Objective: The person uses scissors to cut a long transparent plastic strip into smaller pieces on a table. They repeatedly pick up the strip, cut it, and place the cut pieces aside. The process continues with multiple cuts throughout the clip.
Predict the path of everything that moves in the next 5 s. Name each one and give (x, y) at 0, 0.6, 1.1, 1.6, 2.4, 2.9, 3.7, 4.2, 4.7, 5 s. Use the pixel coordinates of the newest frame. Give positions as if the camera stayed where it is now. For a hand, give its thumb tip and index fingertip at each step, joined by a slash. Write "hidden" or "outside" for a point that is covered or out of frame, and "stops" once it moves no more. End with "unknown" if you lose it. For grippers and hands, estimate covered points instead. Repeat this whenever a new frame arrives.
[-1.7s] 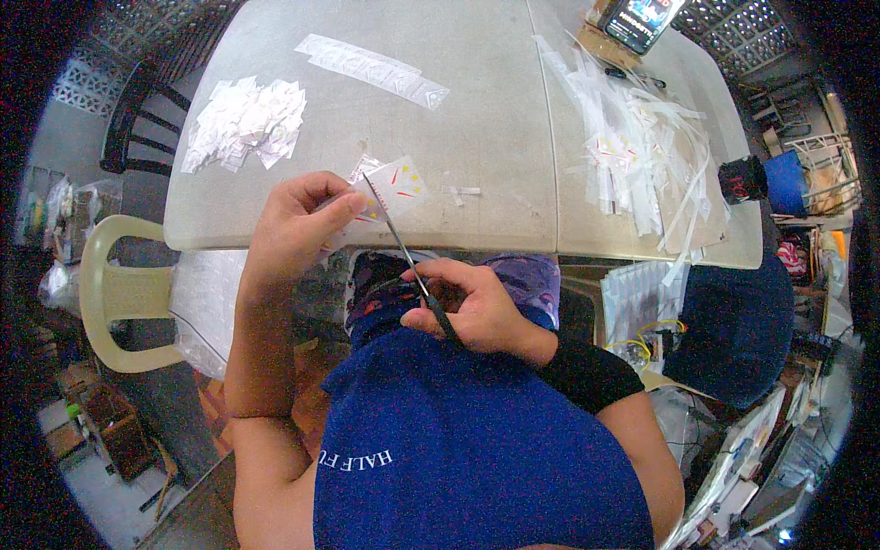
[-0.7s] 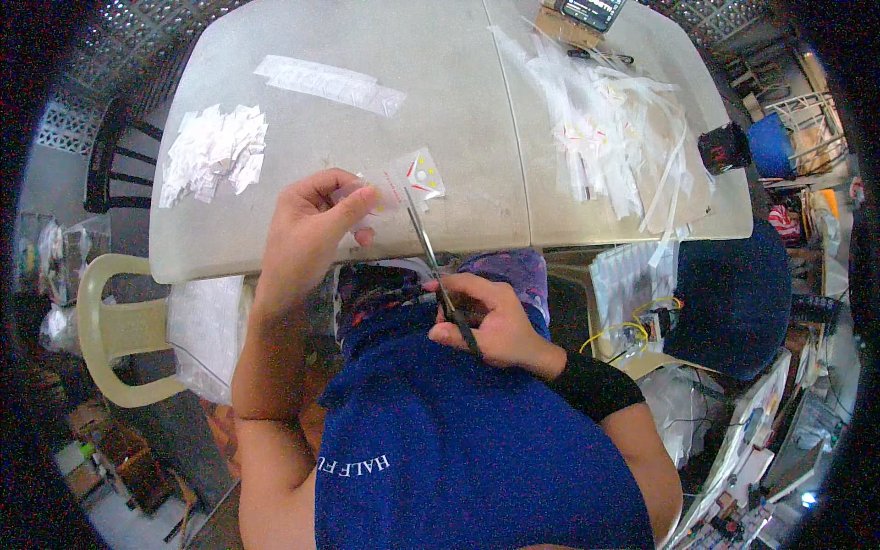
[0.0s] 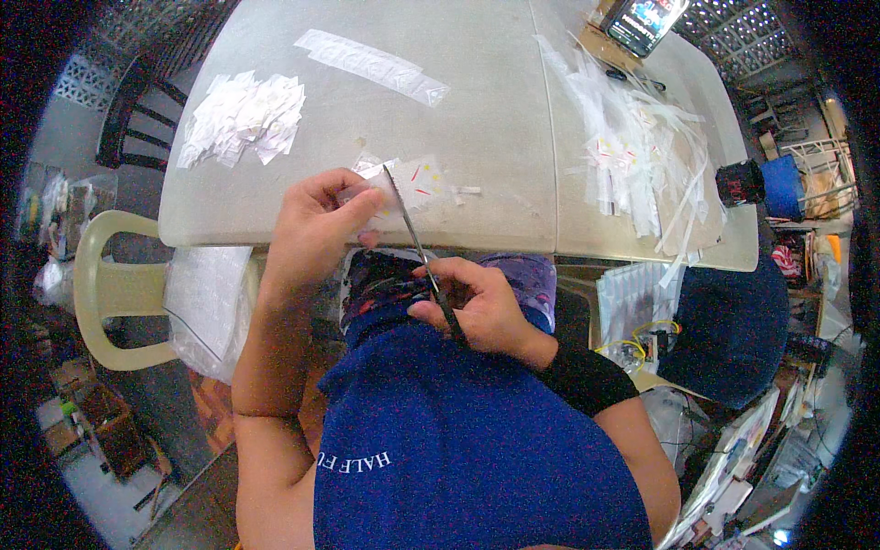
black-handled scissors: (422, 257) (459, 255) (500, 253) (497, 246) (507, 247) (510, 241) (477, 237) (405, 265) stops
clear printed plastic strip: (380, 192) (426, 190) (423, 152) hidden hidden hidden hidden hidden hidden hidden
clear printed plastic strip: (381, 74) (381, 74) (381, 74) (381, 74) (402, 79) (299, 94) (357, 204) (341, 209) (334, 219) (342, 214)
left hand: (379, 192)/(378, 203) (437, 186)/(431, 199) (428, 159)/(420, 153) (406, 201)/(409, 169) (418, 84)/(420, 70) (293, 49)/(307, 58) (370, 190)/(366, 206) (353, 203)/(350, 216) stops
right hand: (414, 316)/(418, 273) (443, 313)/(448, 270) (475, 293)/(481, 266) (476, 288)/(484, 255) (481, 291)/(493, 262) (485, 292)/(494, 257) (455, 298)/(462, 252) (409, 336)/(407, 287) (398, 324)/(398, 284) (398, 318)/(400, 278)

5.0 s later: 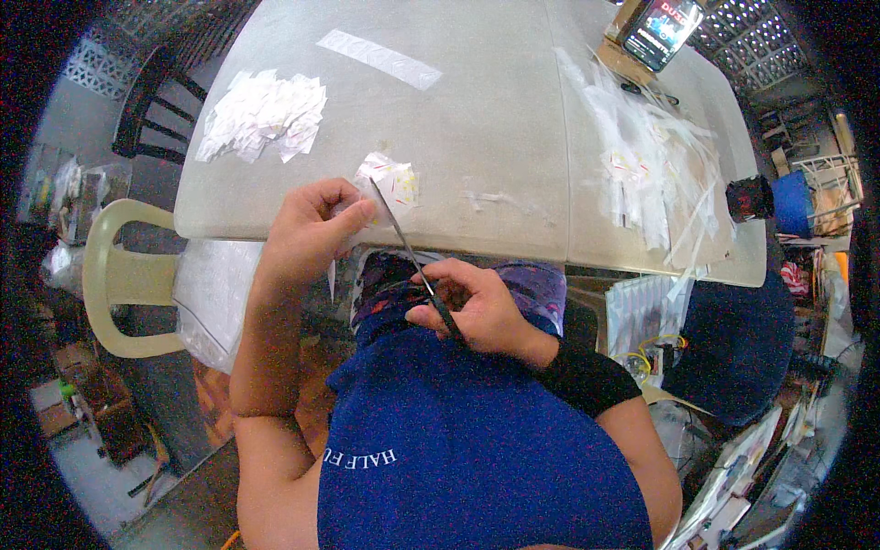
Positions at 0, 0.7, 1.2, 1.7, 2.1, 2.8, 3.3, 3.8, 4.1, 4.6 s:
black-handled scissors: (415, 263) (505, 267) (507, 267) (510, 268) (503, 267) (480, 258) (425, 263) (418, 263) (451, 239) (495, 265)
clear printed plastic strip: (360, 214) (439, 194) (485, 194) (484, 194) (482, 195) (392, 203) (379, 198) (374, 201) (412, 247) (448, 190)
left hand: (370, 205)/(365, 218) (453, 200)/(442, 209) (485, 198)/(474, 206) (484, 201)/(474, 208) (481, 201)/(471, 208) (393, 203)/(388, 211) (378, 204)/(373, 212) (379, 206)/(374, 217) (407, 240)/(395, 246) (446, 191)/(438, 200)
right hand: (410, 319)/(414, 280) (485, 322)/(493, 273) (487, 323)/(493, 287) (489, 321)/(493, 290) (483, 318)/(491, 289) (461, 310)/(466, 265) (417, 322)/(419, 274) (412, 321)/(417, 275) (424, 292)/(432, 248) (474, 324)/(480, 273)

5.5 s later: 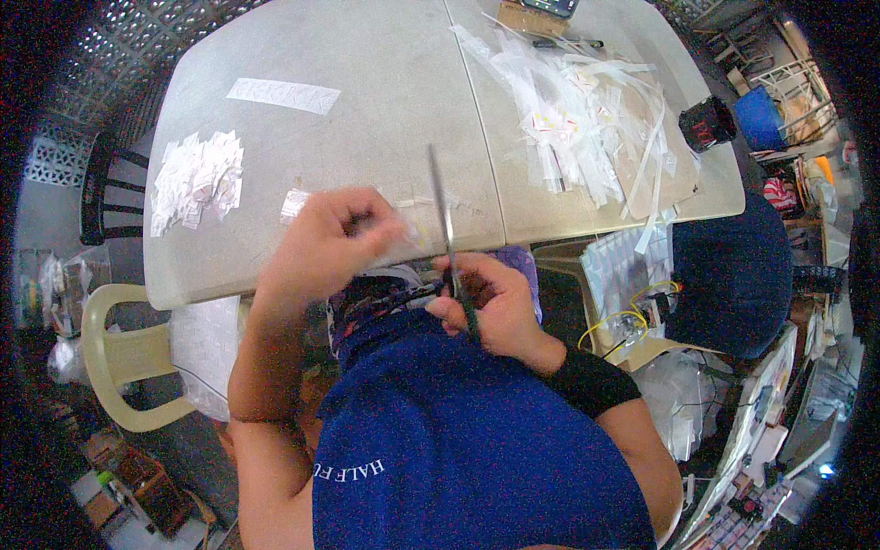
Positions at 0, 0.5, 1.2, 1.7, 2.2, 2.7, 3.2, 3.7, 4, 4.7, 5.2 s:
black-handled scissors: (451, 252) (394, 277) (358, 286) (424, 227) (367, 282) (358, 283) (408, 237) (432, 269) (443, 267) (451, 259) (456, 257)
clear printed plastic strip: (395, 230) (310, 218) (300, 235) (361, 268) (312, 222) (305, 229) (364, 276) (382, 211) (397, 211) (314, 207) hidden
left hand: (402, 232)/(392, 238) (298, 223)/(300, 231) (293, 236)/(295, 245) (344, 271)/(342, 279) (300, 226)/(305, 234) (298, 234)/(302, 243) (358, 286)/(356, 294) (377, 209)/(374, 219) (392, 209)/(391, 218) (322, 219)/(313, 206) (313, 112)/(301, 95)
right hand: (427, 307)/(435, 269) (401, 341)/(395, 291) (361, 342)/(358, 296) (387, 279)/(392, 232) (375, 344)/(370, 294) (363, 341)/(360, 294) (376, 299)/(381, 251) (425, 333)/(425, 285) (431, 327)/(433, 279) (433, 313)/(439, 277) (437, 311)/(444, 275)

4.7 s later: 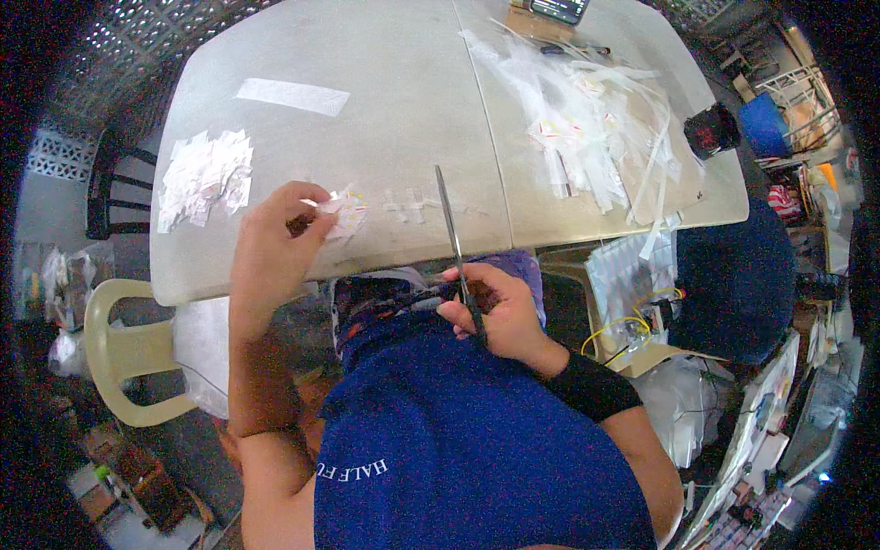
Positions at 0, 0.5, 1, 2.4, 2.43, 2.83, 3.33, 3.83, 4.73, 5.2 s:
black-handled scissors: (458, 261) (463, 259) (467, 252) (460, 239) (462, 236) (403, 276) (360, 288) (354, 287) (389, 278) (447, 263)
clear printed plastic strip: (293, 95) (294, 93) (293, 103) (399, 302) (399, 299) (282, 258) (279, 282) (277, 287) (309, 259) (383, 230)
left hand: (331, 219)/(322, 207) (323, 113)/(311, 96) (321, 123)/(312, 112) (381, 310)/(372, 313) (377, 306)/(370, 311) (287, 227)/(294, 233) (295, 242)/(297, 257) (289, 242)/(291, 257) (330, 219)/(333, 235) (416, 198)/(409, 215)
right hand: (439, 314)/(445, 279) (442, 313)/(450, 277) (449, 302)/(455, 271) (422, 295)/(430, 252) (423, 292)/(431, 249) (405, 343)/(400, 289) (372, 354)/(367, 301) (362, 345)/(363, 305) (392, 335)/(391, 291) (439, 315)/(445, 280)

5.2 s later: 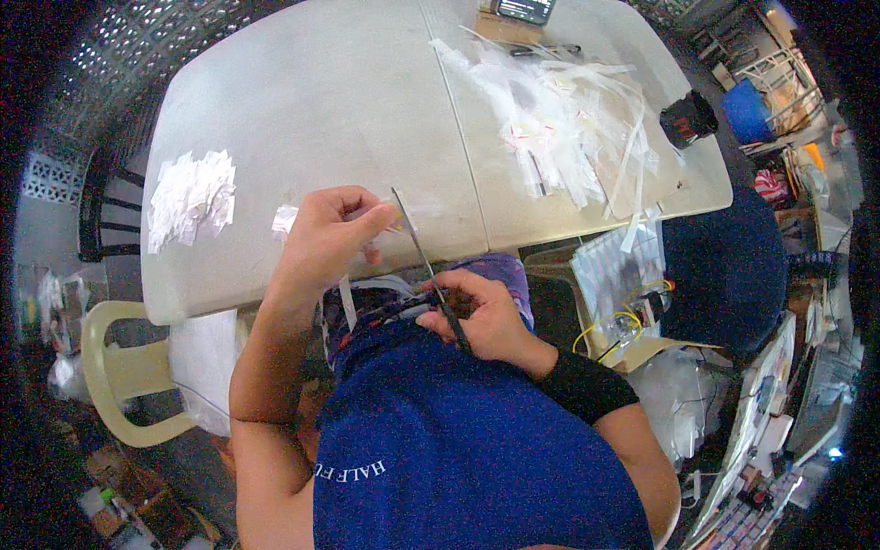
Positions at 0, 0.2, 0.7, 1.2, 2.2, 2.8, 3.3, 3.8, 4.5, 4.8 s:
black-handled scissors: (428, 269) (463, 245) (414, 275) (361, 291) (430, 253) (423, 272) (460, 245) (377, 292) (349, 294) (353, 292)
clear printed plastic strip: (360, 241) (413, 265) (308, 238) (301, 251) (344, 250) (370, 222) (410, 275) (296, 233) (288, 251) (286, 256)
left hand: (391, 208)/(386, 224) (423, 249)/(413, 261) (310, 231)/(318, 245) (306, 248)/(308, 260) (342, 242)/(341, 253) (369, 216)/(361, 228) (398, 262)/(391, 269) (287, 230)/(290, 240) (284, 248)/(289, 256) (286, 245)/(290, 254)
right hand: (423, 321)/(426, 286) (434, 302)/(443, 265) (411, 330)/(407, 283) (370, 352)/(363, 306) (413, 306)/(412, 261) (419, 335)/(419, 289) (427, 301)/(434, 261) (388, 351)/(379, 304) (357, 348)/(352, 307) (360, 344)/(355, 304)

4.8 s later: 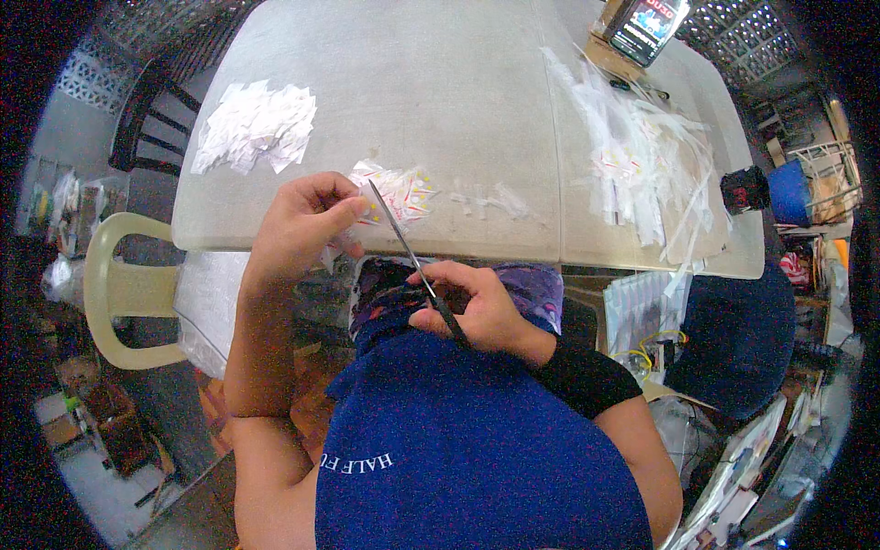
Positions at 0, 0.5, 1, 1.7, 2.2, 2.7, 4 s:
black-handled scissors: (417, 267) (475, 262) (528, 258) (435, 272) (416, 266) (494, 240) (505, 262)
clear printed plastic strip: (360, 212) (447, 206) (495, 256) (393, 199) (374, 205) (440, 260) (483, 194)
left hand: (364, 201)/(364, 211) (451, 193)/(442, 206) (498, 239)/(485, 246) (380, 193)/(380, 204) (369, 204)/(370, 214) (435, 259)/(425, 270) (484, 191)/(479, 197)
right hand: (412, 321)/(413, 280) (462, 318)/(467, 278) (496, 297)/(505, 262) (431, 333)/(432, 286) (412, 323)/(412, 280) (448, 283)/(463, 234) (480, 308)/(489, 277)

